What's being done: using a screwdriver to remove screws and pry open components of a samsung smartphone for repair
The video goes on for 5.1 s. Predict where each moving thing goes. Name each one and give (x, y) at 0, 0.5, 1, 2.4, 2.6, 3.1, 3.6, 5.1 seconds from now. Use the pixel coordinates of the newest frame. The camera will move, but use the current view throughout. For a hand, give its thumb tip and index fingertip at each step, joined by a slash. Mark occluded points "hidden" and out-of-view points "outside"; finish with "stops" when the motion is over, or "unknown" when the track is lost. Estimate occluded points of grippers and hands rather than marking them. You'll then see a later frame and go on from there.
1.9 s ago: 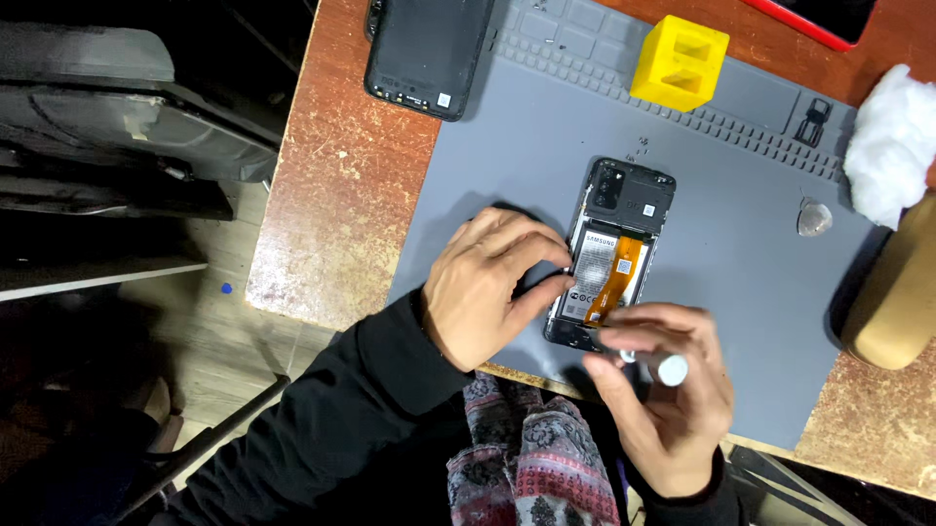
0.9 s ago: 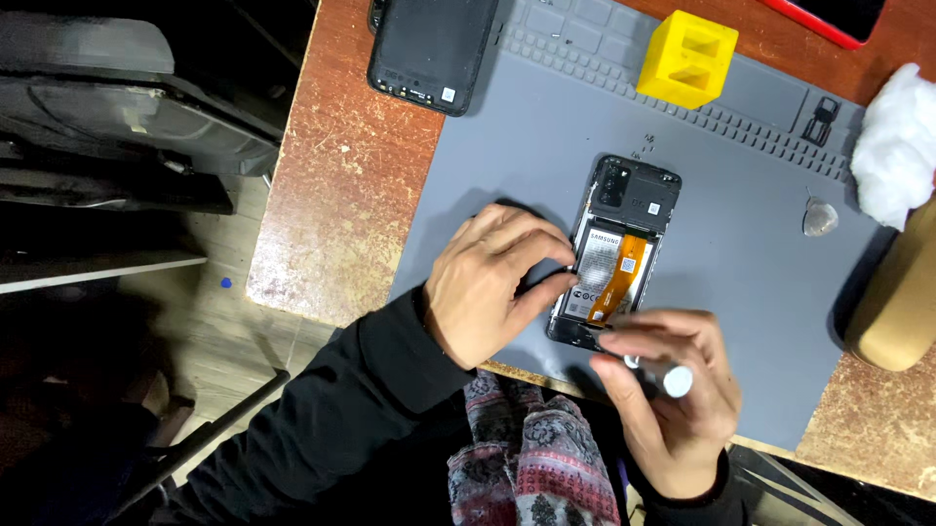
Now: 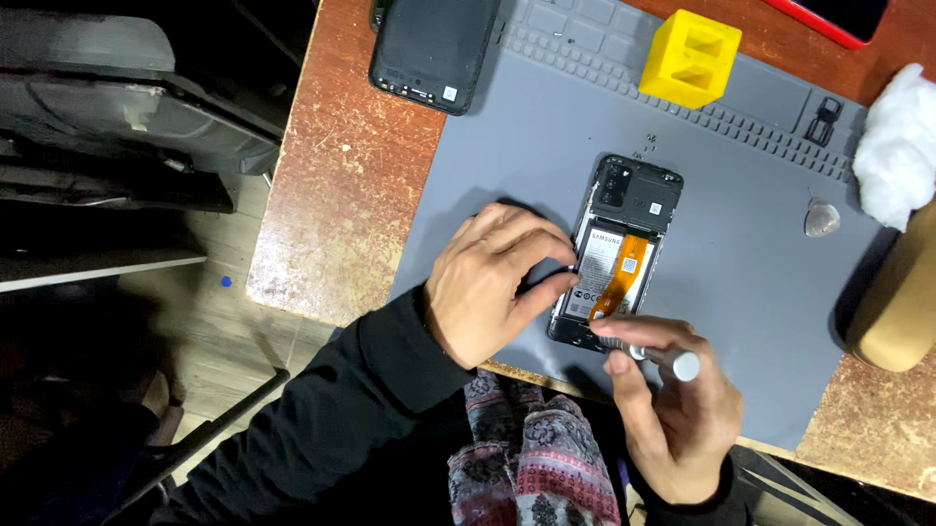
silver precision screwdriver: (655, 355) (647, 373) (659, 352) (662, 361) (660, 363) (661, 370) (659, 369) (657, 360)
right hand: (616, 354)/(622, 334) (599, 355)/(613, 340) (625, 353)/(630, 332) (627, 357)/(640, 345) (616, 358)/(629, 344) (621, 355)/(633, 344) (620, 353)/(627, 343) (606, 356)/(625, 331)

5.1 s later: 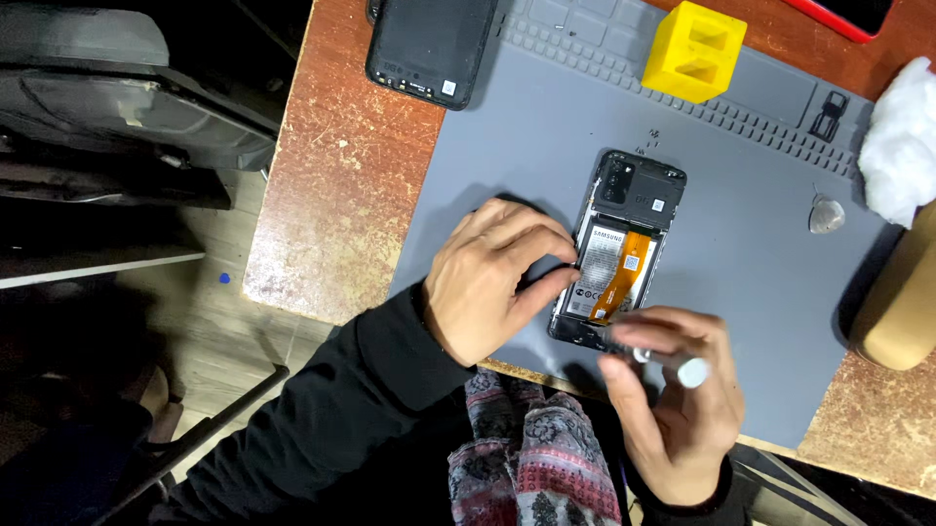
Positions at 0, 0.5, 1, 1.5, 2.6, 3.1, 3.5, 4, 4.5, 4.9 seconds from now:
silver precision screwdriver: (660, 359) (647, 363) (658, 361) (671, 359) (793, 149) (782, 272) (678, 383) (671, 384) stops
left hand: (579, 268)/(565, 261) (580, 267)/(566, 263) (579, 267)/(565, 263) (578, 266)/(565, 262) (660, 154)/(660, 146) (655, 142)/(648, 143) (644, 176)/(639, 168) (571, 285)/(576, 257) stops
right hand: (608, 355)/(628, 330) (606, 355)/(628, 337) (610, 352)/(620, 333) (640, 359)/(651, 334) (759, 141)/(772, 142) (742, 262)/(754, 267) (647, 377)/(657, 369) (640, 375)/(651, 371) stops

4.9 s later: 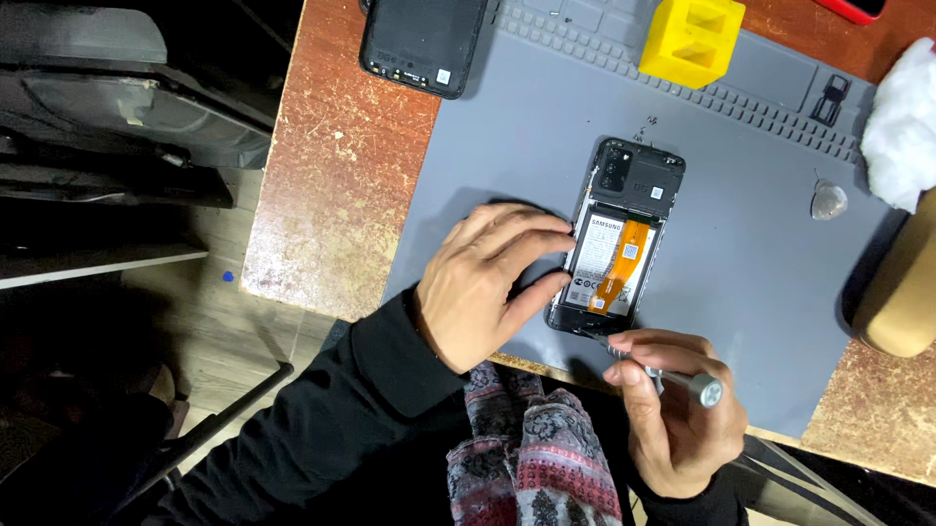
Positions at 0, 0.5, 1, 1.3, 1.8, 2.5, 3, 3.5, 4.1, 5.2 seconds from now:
silver precision screwdriver: (664, 374) (652, 385) (646, 378) (645, 381) (644, 379) (654, 370) (645, 387) (654, 367) (652, 369) (675, 363)
right hand: (630, 365)/(643, 359) (612, 375)/(617, 360) (609, 374)/(619, 356) (605, 368)/(629, 357) (608, 366)/(611, 354) (620, 367)/(627, 351) (592, 371)/(616, 356) (611, 366)/(621, 347) (620, 365)/(631, 353) (651, 357)/(656, 347)

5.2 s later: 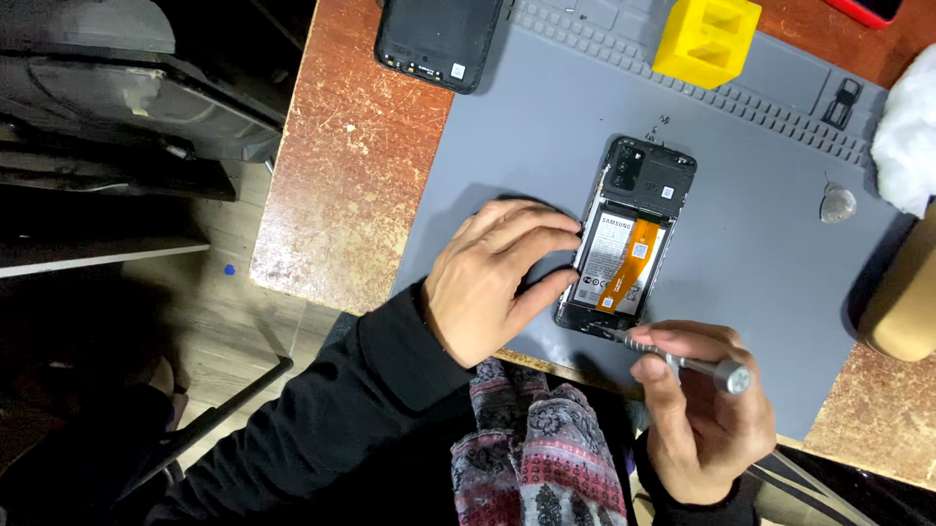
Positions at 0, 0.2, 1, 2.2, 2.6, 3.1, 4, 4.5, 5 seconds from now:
silver precision screwdriver: (684, 362) (729, 339) (791, 129) (655, 345) (652, 346) (647, 347) (644, 340) (623, 349) (632, 339)
left hand: (576, 269)/(575, 245) (583, 270)/(580, 239) (673, 137)/(674, 124) (566, 322)/(565, 274) stops
right hand: (660, 357)/(665, 347) (699, 330)/(709, 319) (764, 119)/(772, 122) (612, 335)/(626, 326) (611, 336)/(624, 326) (606, 334)/(618, 326) (600, 339)/(606, 316) (594, 344)/(603, 326) (593, 340)/(598, 321)

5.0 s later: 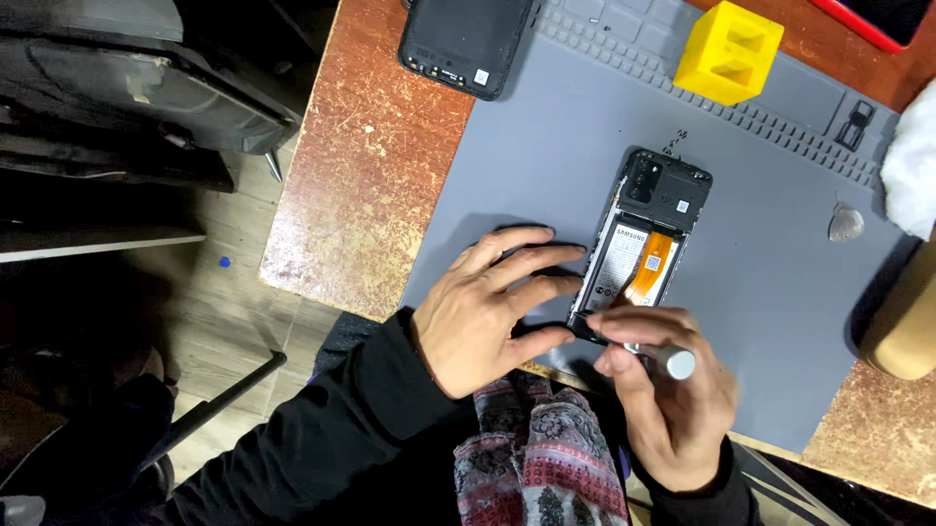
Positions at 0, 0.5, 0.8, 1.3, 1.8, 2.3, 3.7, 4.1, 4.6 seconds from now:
silver precision screwdriver: (648, 352) (652, 362) (649, 352) (646, 353) (655, 347) (645, 358) (664, 346) (775, 295) (815, 154)
left hand: (574, 329)/(576, 286) (574, 330)/(576, 287) (575, 329)/(577, 285) (575, 331)/(575, 286) (575, 332)/(575, 286) (572, 330)/(575, 285) (573, 330)/(577, 285) (590, 297)/(588, 248) (683, 152)/(686, 141)
right hand: (608, 352)/(613, 333) (597, 342)/(612, 330) (600, 341)/(608, 325) (601, 342)/(625, 329) (606, 339)/(619, 327) (598, 344)/(627, 327) (636, 343)/(646, 326) (744, 284)/(762, 281) (782, 143)/(798, 152)

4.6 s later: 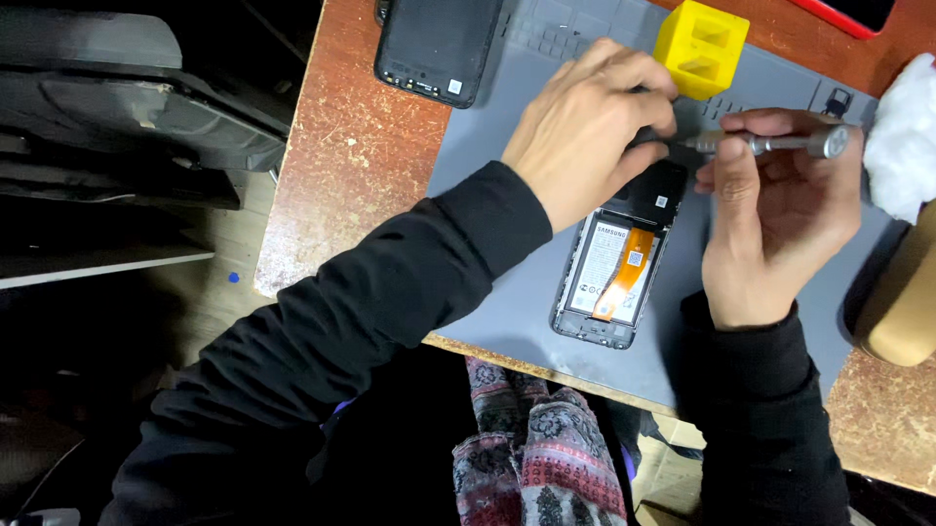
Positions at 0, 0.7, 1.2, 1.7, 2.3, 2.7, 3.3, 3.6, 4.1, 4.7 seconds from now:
silver precision screwdriver: (768, 143) (681, 339) (634, 364) (628, 365) (602, 370) (616, 367) (605, 370) (608, 366) (614, 368) (614, 354)
left hand: (652, 148)/(653, 137) (642, 159)/(621, 149) (553, 313)/(551, 284) (551, 328)/(548, 295) stops
right hand: (735, 134)/(753, 141) (652, 333)/(663, 325) (599, 358)/(616, 353) (594, 359)/(610, 356) (577, 371)/(579, 355) (588, 362)/(602, 341) (563, 365)/(574, 351) (574, 361)/(589, 347) (572, 355)/(583, 340) (584, 355)/(600, 337)

